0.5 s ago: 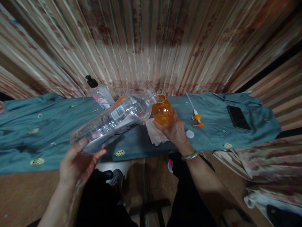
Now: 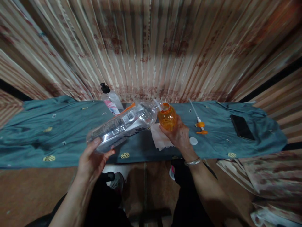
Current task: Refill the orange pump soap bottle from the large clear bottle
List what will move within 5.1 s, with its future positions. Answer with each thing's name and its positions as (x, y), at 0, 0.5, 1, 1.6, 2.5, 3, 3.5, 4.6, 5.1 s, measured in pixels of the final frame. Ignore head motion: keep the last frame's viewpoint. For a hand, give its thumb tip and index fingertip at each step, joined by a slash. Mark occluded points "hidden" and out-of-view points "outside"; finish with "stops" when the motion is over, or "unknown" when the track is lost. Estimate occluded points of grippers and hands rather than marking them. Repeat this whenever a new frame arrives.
small orange soap bottle: (167, 117) (167, 117) (168, 117) (168, 116) (173, 119) stops
right hand: (159, 125)/(169, 114) (160, 123)/(170, 113) (160, 124)/(169, 114) (160, 126)/(170, 113) (162, 125)/(174, 116) stops

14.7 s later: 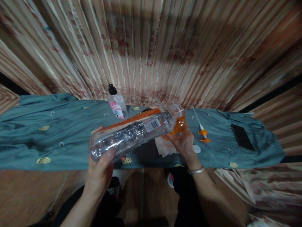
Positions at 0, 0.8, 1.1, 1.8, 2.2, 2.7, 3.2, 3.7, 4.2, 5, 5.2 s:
left hand: (117, 147)/(104, 129) (114, 148)/(104, 130) (115, 149)/(101, 129) (111, 153)/(96, 127) (112, 153)/(96, 128) (113, 152)/(99, 129) (115, 152)/(101, 131) (116, 153)/(102, 131) (116, 154)/(101, 131) (119, 152)/(103, 131) (119, 151)/(101, 130)

